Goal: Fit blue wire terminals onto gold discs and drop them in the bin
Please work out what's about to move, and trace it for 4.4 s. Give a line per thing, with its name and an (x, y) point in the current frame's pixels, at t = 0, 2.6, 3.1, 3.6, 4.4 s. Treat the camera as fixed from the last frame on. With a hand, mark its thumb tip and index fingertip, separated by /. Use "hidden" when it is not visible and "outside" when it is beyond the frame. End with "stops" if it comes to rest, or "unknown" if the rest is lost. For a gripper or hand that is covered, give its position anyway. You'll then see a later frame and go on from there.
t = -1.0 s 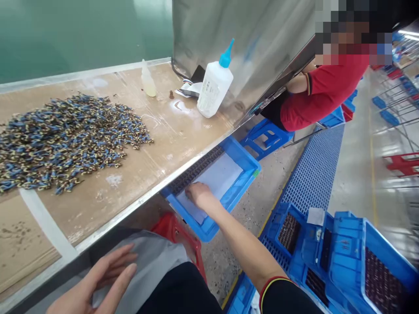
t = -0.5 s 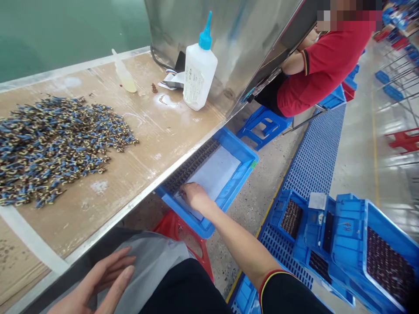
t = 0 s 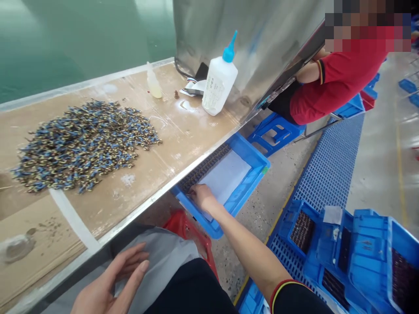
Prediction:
right hand: (185, 196)/(189, 194) (99, 207)/(85, 212) outside outside outside

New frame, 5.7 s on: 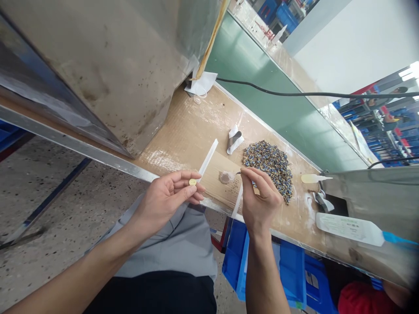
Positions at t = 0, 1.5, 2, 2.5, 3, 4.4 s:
small blue and gold terminal: (238, 173) (239, 189) (244, 193) (252, 199) (226, 210) (223, 212)
small gold disc: (192, 181) (200, 194) (204, 195) (210, 204) (217, 211) (217, 213)
left hand: (200, 184)/(202, 177) (207, 196)/(210, 193) (210, 198)/(210, 197) (218, 206)/(218, 199) (225, 217)/(229, 203) (219, 218)/(233, 208)
right hand: (248, 174)/(241, 170) (247, 194)/(242, 189) (250, 197)/(248, 192) (257, 202)/(258, 198) (233, 216)/(233, 214) (231, 221)/(228, 218)

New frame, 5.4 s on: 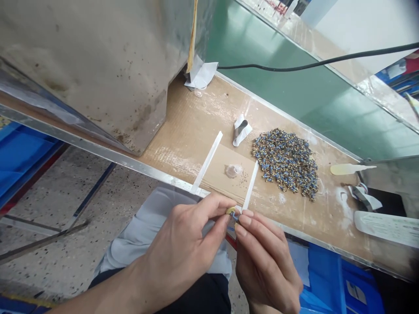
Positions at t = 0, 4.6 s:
right hand: (238, 229)/(238, 230) (284, 190)/(283, 198)

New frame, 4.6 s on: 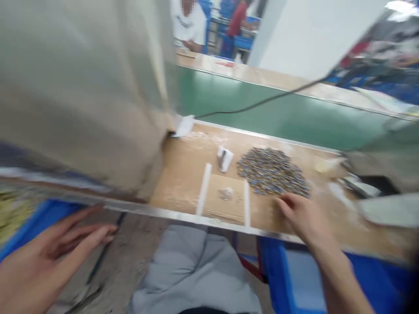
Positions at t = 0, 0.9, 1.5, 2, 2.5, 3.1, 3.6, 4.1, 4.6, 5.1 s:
small blue and gold terminal: hidden hidden (261, 205) (230, 193) (228, 193) (227, 193) (231, 188) (234, 187) (218, 225) (251, 201)
small gold disc: hidden hidden hidden hidden (183, 237) (186, 236) (186, 237) (193, 232) (209, 230) (206, 229)

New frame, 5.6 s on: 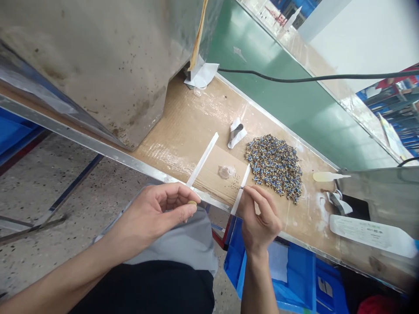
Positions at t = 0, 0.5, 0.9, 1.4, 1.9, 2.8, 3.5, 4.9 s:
small blue and gold terminal: (242, 188) (243, 199) (216, 210) (213, 210) (213, 211) (213, 218) (211, 218) (259, 259)
small gold disc: (192, 202) (202, 205) (207, 208) (207, 209) (208, 211) (209, 214) hidden (259, 255)
left hand: (200, 205)/(197, 206) (212, 210)/(213, 203) (215, 214)/(221, 203) (213, 216)/(224, 198) (207, 217)/(219, 205) (208, 219)/(221, 217) (210, 217)/(222, 217) unknown
right hand: (249, 193)/(245, 189) (249, 202)/(250, 201) (224, 216)/(222, 214) (222, 216)/(219, 213) (223, 221)/(217, 218) (213, 233)/(210, 231) (214, 233)/(208, 231) (260, 258)/(258, 252)

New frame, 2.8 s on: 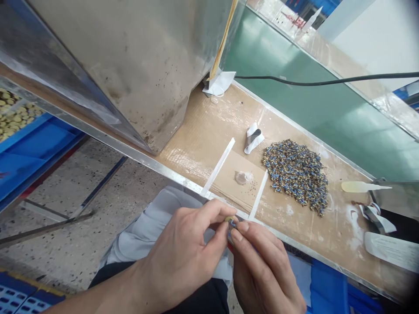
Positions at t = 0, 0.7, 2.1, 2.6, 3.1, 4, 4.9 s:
small blue and gold terminal: (233, 223) (232, 224) (280, 273) (290, 284) (258, 244) (257, 241) hidden
small gold disc: (228, 219) hidden (281, 269) (292, 283) hidden hidden hidden
right hand: (233, 239)/(232, 237) (234, 240)/(230, 237) (282, 273)/(279, 265) (304, 292)/(298, 285) (259, 245)/(258, 248) (256, 242)/(256, 245) (312, 273)/(300, 280)

